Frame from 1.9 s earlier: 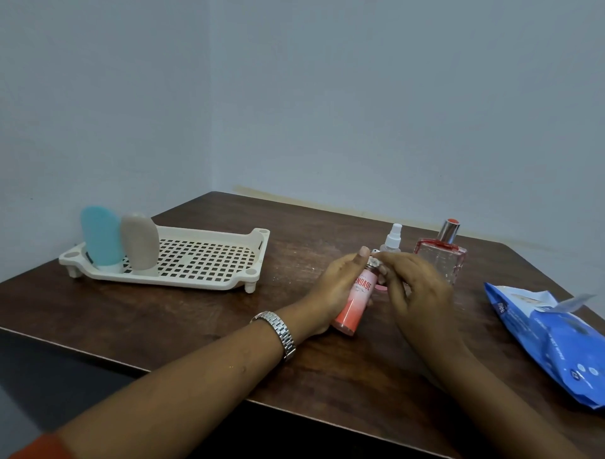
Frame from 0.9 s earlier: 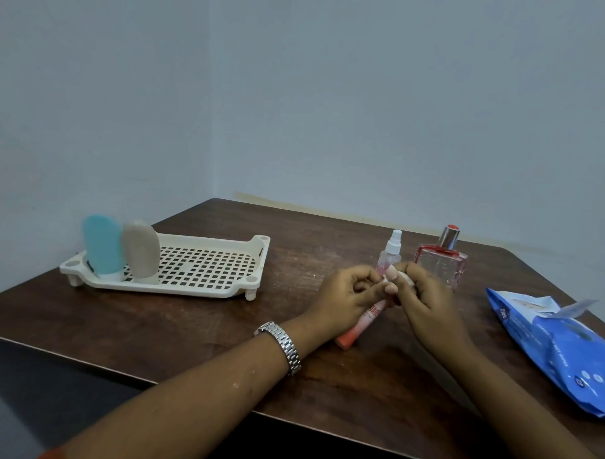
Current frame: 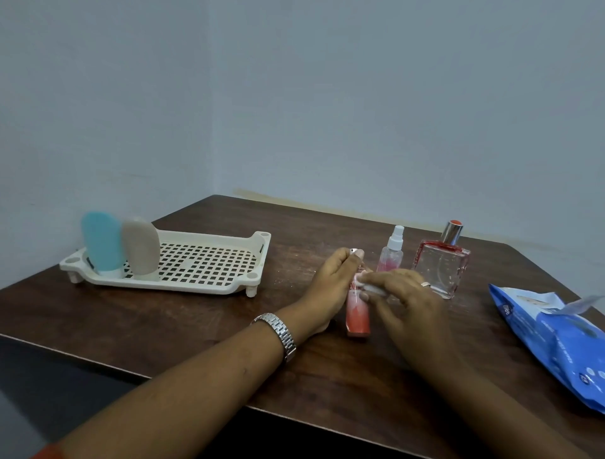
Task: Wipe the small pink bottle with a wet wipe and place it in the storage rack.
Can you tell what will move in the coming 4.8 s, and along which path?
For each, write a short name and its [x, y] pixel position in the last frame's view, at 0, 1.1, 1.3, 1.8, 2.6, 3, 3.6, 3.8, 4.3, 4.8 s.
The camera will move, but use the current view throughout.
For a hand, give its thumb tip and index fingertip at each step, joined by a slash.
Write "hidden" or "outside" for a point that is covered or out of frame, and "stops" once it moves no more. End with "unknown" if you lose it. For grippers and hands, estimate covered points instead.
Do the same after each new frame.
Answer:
small coral-pink bottle with silver nozzle: [357, 301] [349, 266] [360, 262] [373, 263] [372, 270] [371, 273] [360, 264] [362, 263] [360, 277] [370, 276]
white wet wipe: [371, 287] [384, 283] [400, 276] [418, 273] [413, 266] [395, 269] [370, 272] [390, 260] [366, 277] [396, 272]
left hand: [361, 253]/[364, 268] [339, 239]/[327, 247] [353, 244]/[344, 251] [370, 266]/[370, 249] [374, 289]/[369, 247] [373, 291]/[371, 261] [359, 282]/[365, 255] [364, 281]/[364, 252] [368, 291]/[376, 262] [361, 282]/[369, 222]
right hand: [364, 290]/[358, 272] [384, 275]/[382, 272] [379, 279]/[391, 266] [398, 273]/[407, 256] [395, 273]/[398, 253] [400, 276]/[393, 255] [391, 291]/[368, 266] [414, 286]/[394, 253] [387, 293]/[364, 265] [378, 286]/[386, 257]

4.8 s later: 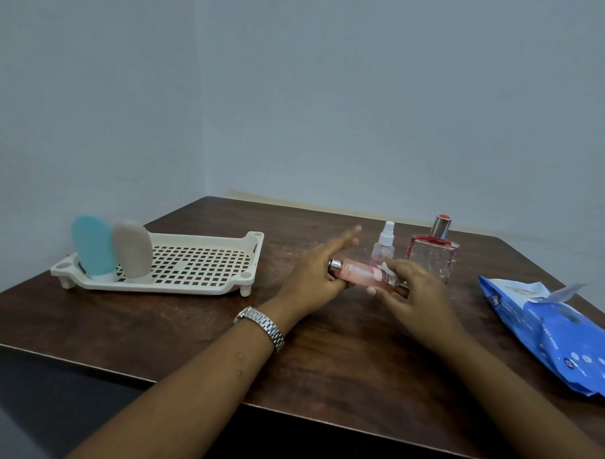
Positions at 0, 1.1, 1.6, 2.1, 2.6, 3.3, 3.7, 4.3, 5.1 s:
small coral-pink bottle with silver nozzle: [362, 274] [338, 276] [354, 286] [347, 288] [355, 287] [355, 273] [349, 279] [351, 287] [353, 288]
white wet wipe: [388, 270] hidden hidden hidden hidden hidden hidden [362, 268] [368, 266]
left hand: [354, 281]/[359, 222] [334, 243]/[318, 201] [343, 228]/[336, 203] [327, 223]/[347, 209] [344, 229]/[360, 220] [332, 228]/[363, 228] [334, 231]/[365, 234] [343, 236]/[368, 233] [350, 237]/[372, 236]
right hand: [370, 284]/[377, 255] [332, 281]/[330, 245] [344, 289]/[342, 261] [342, 292]/[340, 271] [343, 292]/[349, 266] [346, 286]/[354, 281] [340, 291]/[338, 263] [357, 276]/[355, 257] [363, 266]/[352, 256]

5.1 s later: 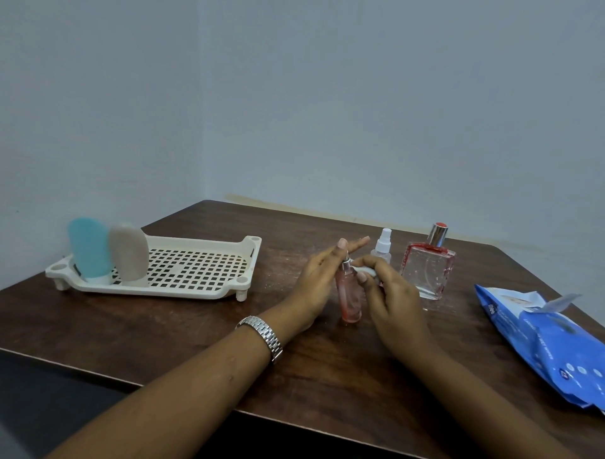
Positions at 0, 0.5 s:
left hand: [347, 242]/[369, 241] [376, 273]/[368, 240]
right hand: [360, 271]/[349, 261] [358, 279]/[346, 286]

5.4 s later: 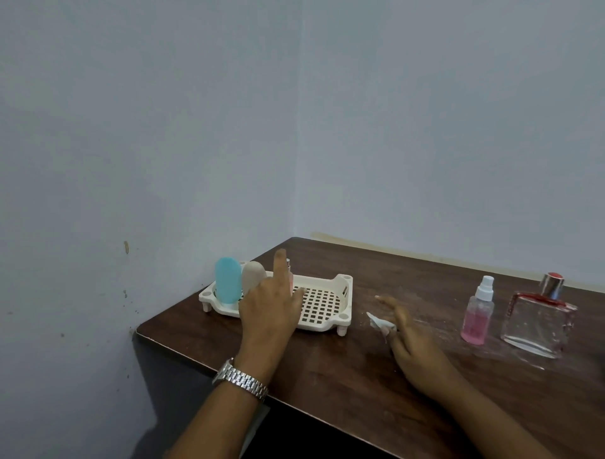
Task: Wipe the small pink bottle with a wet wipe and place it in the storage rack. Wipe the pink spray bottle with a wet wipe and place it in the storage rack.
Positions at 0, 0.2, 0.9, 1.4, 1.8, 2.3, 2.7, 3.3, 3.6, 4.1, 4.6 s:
white wet wipe: [381, 325] [397, 320] [500, 334] [500, 335] [488, 312] [437, 296] [434, 302] [441, 305] stops
pink spray bottle with white cap: [478, 314] [478, 314] [482, 311] [452, 295] [427, 311] [424, 314] [419, 315] stops
left hand: [303, 279]/[279, 242] [336, 270]/[317, 238] [492, 293]/[479, 272] [463, 278]/[454, 271] [432, 290]/[439, 289] [428, 296]/[434, 279] [417, 290]/[431, 283] [411, 294]/[431, 278] [425, 289]/[434, 286] [422, 286]/[436, 286] [418, 282]/[438, 288]
right hand: [383, 325]/[368, 294] [399, 321]/[384, 309] [501, 333]/[484, 324] [502, 336]/[486, 325] [487, 319]/[481, 300] [437, 301]/[434, 283] [441, 308]/[429, 297] [434, 307]/[450, 287] [437, 302]/[454, 287] [436, 303]/[435, 295] [436, 304]/[456, 289]

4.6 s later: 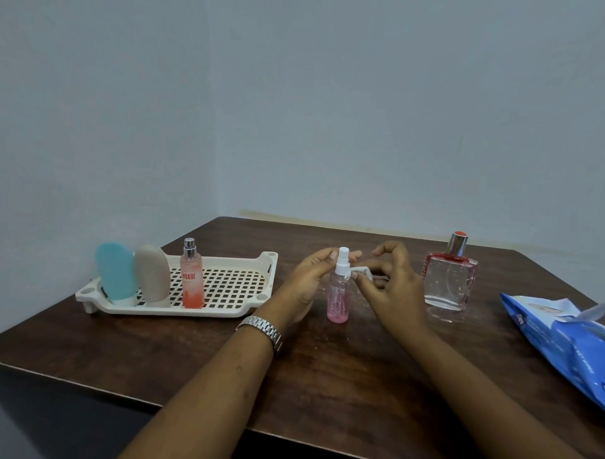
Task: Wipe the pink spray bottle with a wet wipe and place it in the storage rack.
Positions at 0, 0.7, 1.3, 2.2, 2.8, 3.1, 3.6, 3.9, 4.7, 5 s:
white wet wipe: [362, 273] [363, 274] [360, 270] [366, 275] [354, 267] [339, 273] [340, 279] [336, 280] [343, 273] [337, 277]
left hand: [338, 252]/[357, 255] [345, 252]/[360, 261] [341, 257]/[350, 251] [333, 252]/[342, 254] [333, 253]/[337, 255] [334, 255]/[337, 259] [341, 258]/[335, 257] [338, 260]/[334, 261] [335, 253]/[343, 256] [330, 253]/[343, 260]
right hand: [355, 272]/[373, 255] [350, 271]/[363, 263] [354, 269]/[377, 249] [368, 265]/[365, 260] [359, 271]/[352, 254] [355, 282]/[343, 268] [356, 285]/[344, 280] [354, 287]/[340, 284] [350, 280]/[343, 268] [343, 286]/[338, 274]

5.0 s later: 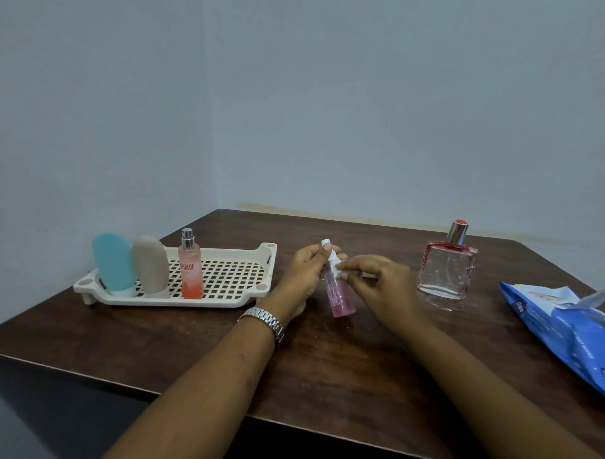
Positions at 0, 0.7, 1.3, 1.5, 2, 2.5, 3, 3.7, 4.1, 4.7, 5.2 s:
white wet wipe: [337, 267] [335, 271] [335, 271] [342, 273] [333, 278] [351, 270] [348, 285] [349, 296] [354, 292] [358, 288] [356, 295]
left hand: [330, 243]/[343, 250] [325, 243]/[336, 249] [324, 242]/[335, 250] [323, 242]/[334, 249] [323, 242]/[334, 251] [321, 243]/[333, 251] [319, 245]/[330, 252] [316, 246]/[327, 255] [309, 245]/[323, 251] stops
right hand: [343, 276]/[338, 264] [342, 280]/[335, 273] [344, 283]/[336, 275] [351, 280]/[342, 275] [345, 290]/[335, 287] [367, 277]/[351, 280] [351, 289]/[341, 274] [348, 300]/[340, 295] [349, 295]/[346, 294] [352, 291]/[351, 291] [351, 297]/[351, 297]

